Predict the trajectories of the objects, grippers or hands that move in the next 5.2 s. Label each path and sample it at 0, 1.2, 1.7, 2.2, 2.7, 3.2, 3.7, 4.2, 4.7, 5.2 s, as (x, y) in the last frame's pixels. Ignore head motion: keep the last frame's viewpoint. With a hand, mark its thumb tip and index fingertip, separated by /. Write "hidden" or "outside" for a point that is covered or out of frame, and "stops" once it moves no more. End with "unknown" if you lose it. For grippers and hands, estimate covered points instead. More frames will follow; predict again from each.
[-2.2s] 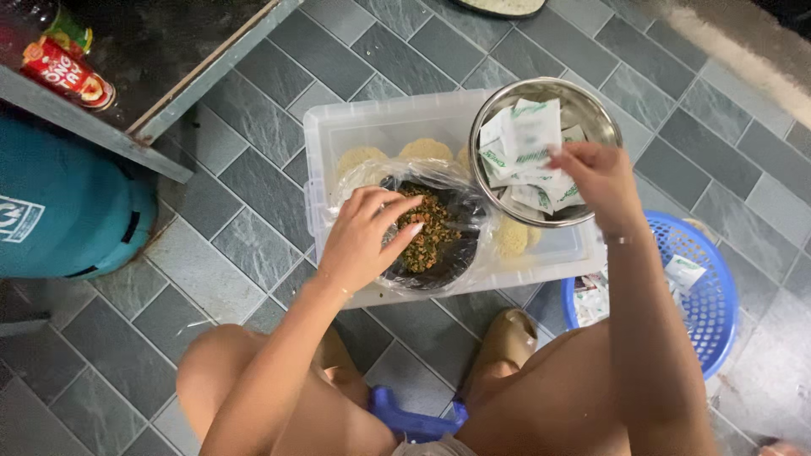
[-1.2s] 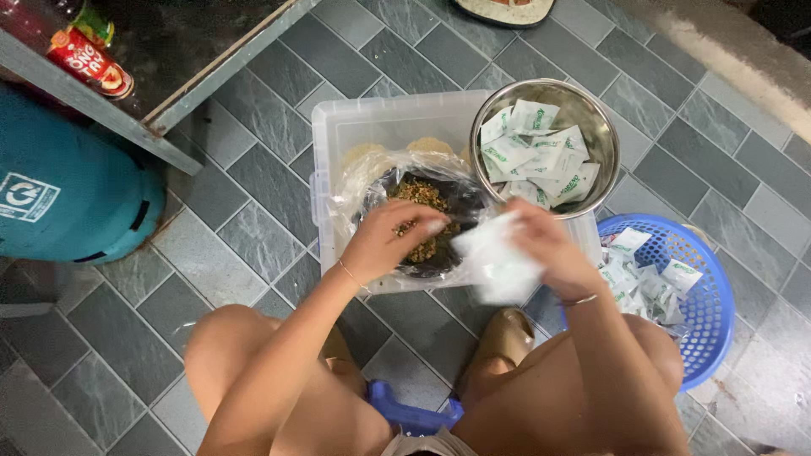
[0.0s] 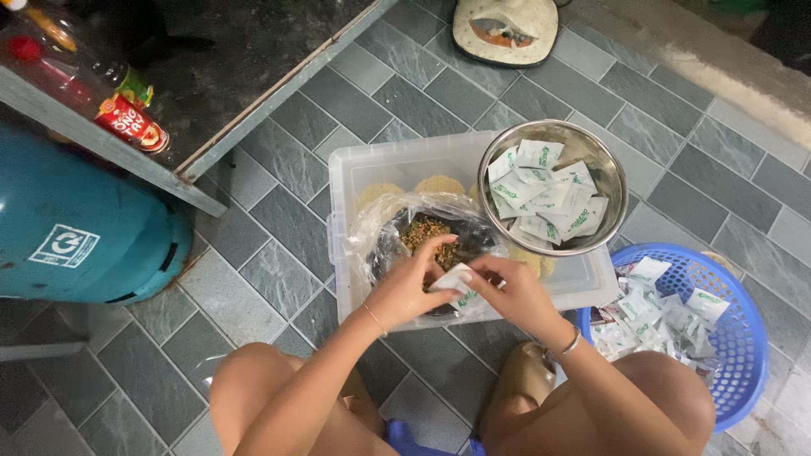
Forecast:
white sachet with green print: (457, 288) (433, 244) (440, 240) (441, 243) (439, 248) (440, 255) (452, 253) (696, 295) hidden hidden
left hand: (458, 297)/(453, 239) (429, 241)/(425, 239) (428, 240)/(426, 217) (423, 248)/(430, 239) (436, 260)/(434, 238) (438, 260)/(436, 253) (448, 270)/(439, 231) (455, 300)/(469, 259) (452, 290)/(448, 283) (461, 281)/(456, 267)
right hand: (465, 277)/(464, 272) (457, 270)/(447, 253) (462, 245)/(463, 236) (460, 251)/(463, 243) (463, 251)/(463, 244) (455, 263)/(455, 255) (475, 255)/(475, 245) (725, 294)/(729, 294) (722, 278)/(703, 280) (528, 217)/(567, 178)

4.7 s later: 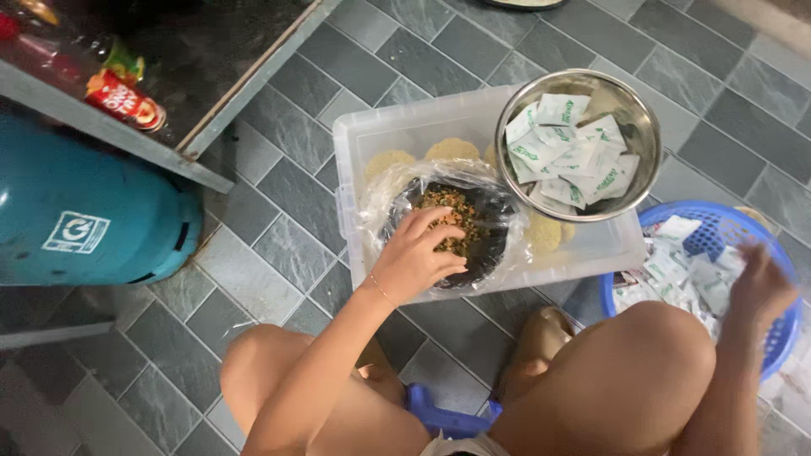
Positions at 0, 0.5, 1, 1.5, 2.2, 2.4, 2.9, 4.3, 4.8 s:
white sachet with green print: hidden hidden (592, 160) (488, 232) (500, 251) (548, 199) (478, 254) (465, 238) (463, 227)
left hand: (462, 272)/(458, 264) (471, 263)/(467, 248) (468, 251)/(470, 230) (466, 230)/(461, 222) (466, 236)/(472, 226) (443, 213)/(456, 200) (475, 262)/(470, 246) (459, 237)/(453, 238) (451, 220)/(447, 216)
right hand: (759, 250)/(737, 252) (545, 187)/(590, 143) (570, 183)/(584, 132) (491, 256)/(473, 200) (517, 225)/(517, 222) (559, 198)/(562, 207) (474, 254)/(486, 249) (459, 226)/(472, 228) (528, 156)/(541, 160)

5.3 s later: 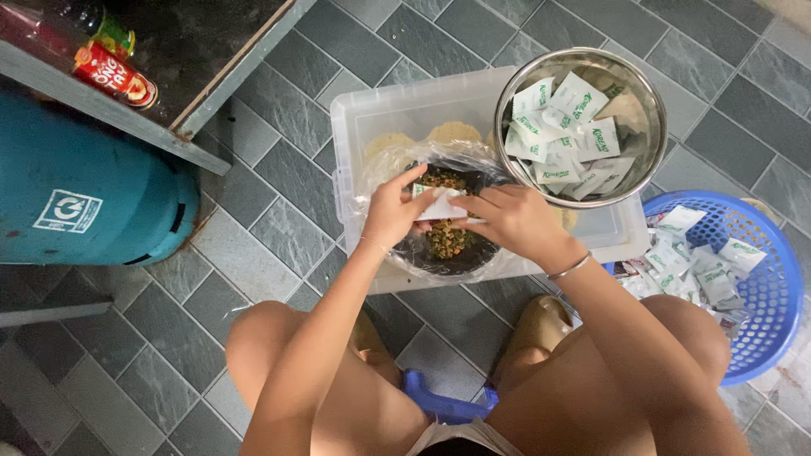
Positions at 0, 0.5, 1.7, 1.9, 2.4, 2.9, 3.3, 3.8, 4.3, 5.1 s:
white sachet with green print: (440, 203) (453, 193) (463, 217) (554, 173) (711, 266) hidden hidden hidden hidden hidden
white sachet with green print: hidden hidden hidden hidden hidden hidden (578, 163) (480, 217) (473, 246) (441, 205)
left hand: (436, 191)/(428, 167) (435, 196)/(434, 186) (457, 233)/(458, 199) (474, 251)/(474, 185) (470, 264)/(488, 218) (472, 260)/(491, 218) (466, 240)/(458, 185) (471, 218)/(465, 210) (473, 238)/(459, 226) (439, 192)/(428, 193)
right hand: (457, 229)/(454, 200) (486, 203)/(471, 189) (469, 220)/(467, 208) (554, 180)/(550, 167) (682, 255)/(700, 245) (626, 147)/(635, 146) (569, 162)/(575, 156) (490, 209)/(488, 201) (466, 229)/(479, 225) (516, 189)/(512, 187)

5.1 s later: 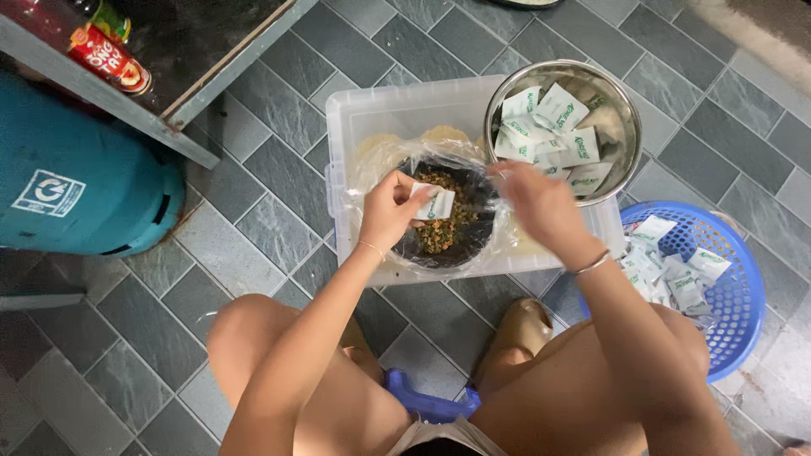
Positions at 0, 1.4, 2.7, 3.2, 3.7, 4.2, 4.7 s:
white sachet with green print: (432, 201) (449, 209) hidden hidden hidden hidden hidden
pair of white sachets with green print: hidden hidden hidden hidden hidden (563, 175) (492, 195)
left hand: (431, 188)/(419, 190) (439, 211)/(435, 205) (470, 274)/(486, 239) (463, 252)/(473, 219) (428, 242)/(438, 208) (422, 245)/(431, 216) (471, 213)/(452, 161)
right hand: (505, 186)/(501, 185) (461, 220)/(458, 204) (705, 161)/(710, 153) (519, 169)/(523, 139) (525, 172)/(535, 145) (553, 136)/(573, 140) (518, 198)/(527, 198)

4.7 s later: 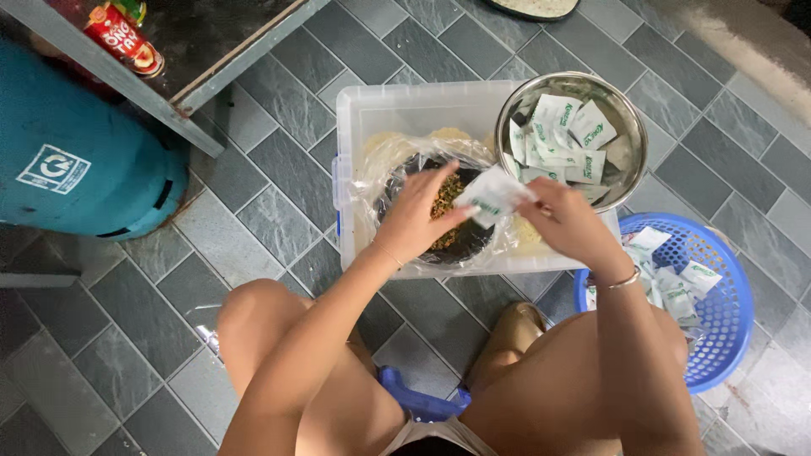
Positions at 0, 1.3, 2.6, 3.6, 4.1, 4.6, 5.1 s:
pair of white sachets with green print: (493, 196) (460, 191) (472, 218) (465, 199) (475, 210) (461, 215) (524, 200)
left hand: (472, 213)/(456, 161) (441, 199)/(443, 180) (454, 208)/(457, 208) (454, 216)/(466, 211) (459, 219)/(455, 196) (438, 204)/(450, 211) (445, 201)/(463, 206)
right hand: (519, 200)/(527, 201) (476, 210)/(477, 197) (489, 192)/(503, 205) (474, 210)/(473, 196) (492, 191)/(493, 185) (476, 206)/(476, 191) (553, 171)/(555, 184)

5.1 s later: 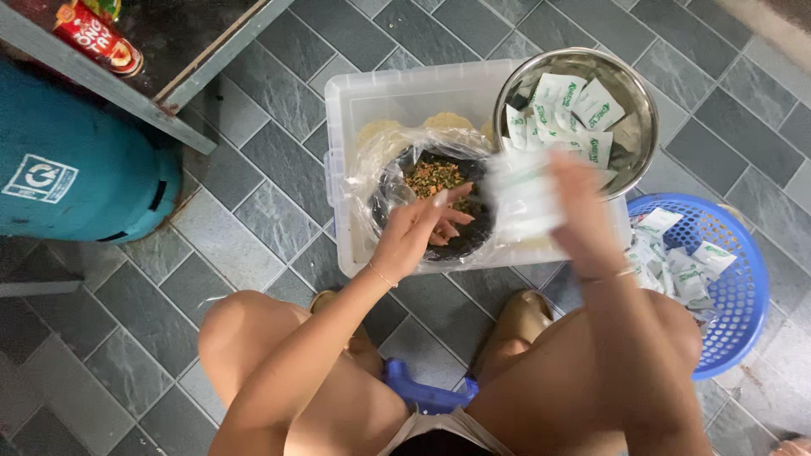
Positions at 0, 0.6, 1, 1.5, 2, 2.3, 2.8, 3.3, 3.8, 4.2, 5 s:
pair of white sachets with green print: (526, 194) (749, 185) (730, 189) (741, 169) (548, 204) (482, 250) (468, 232) (479, 253) (464, 240) (466, 221) (428, 190)
left hand: (441, 198)/(461, 202) (442, 203)/(461, 198) (455, 215)/(468, 209) (455, 214)/(467, 212) (454, 212)/(467, 203) (467, 243)/(467, 206) (462, 229)/(466, 201) (472, 247)/(448, 258) (461, 237)/(448, 239) (464, 210)/(454, 211) (417, 192)/(416, 205)
right hand: (557, 162)/(558, 175) (750, 158)/(721, 162) (723, 143)/(700, 160) (733, 146)/(710, 162) (567, 173)/(563, 176) (485, 230)/(488, 223) (473, 222)/(475, 212) (467, 226)/(483, 228) (457, 219)/(471, 222) (473, 171)/(483, 186) (496, 161)/(497, 169)

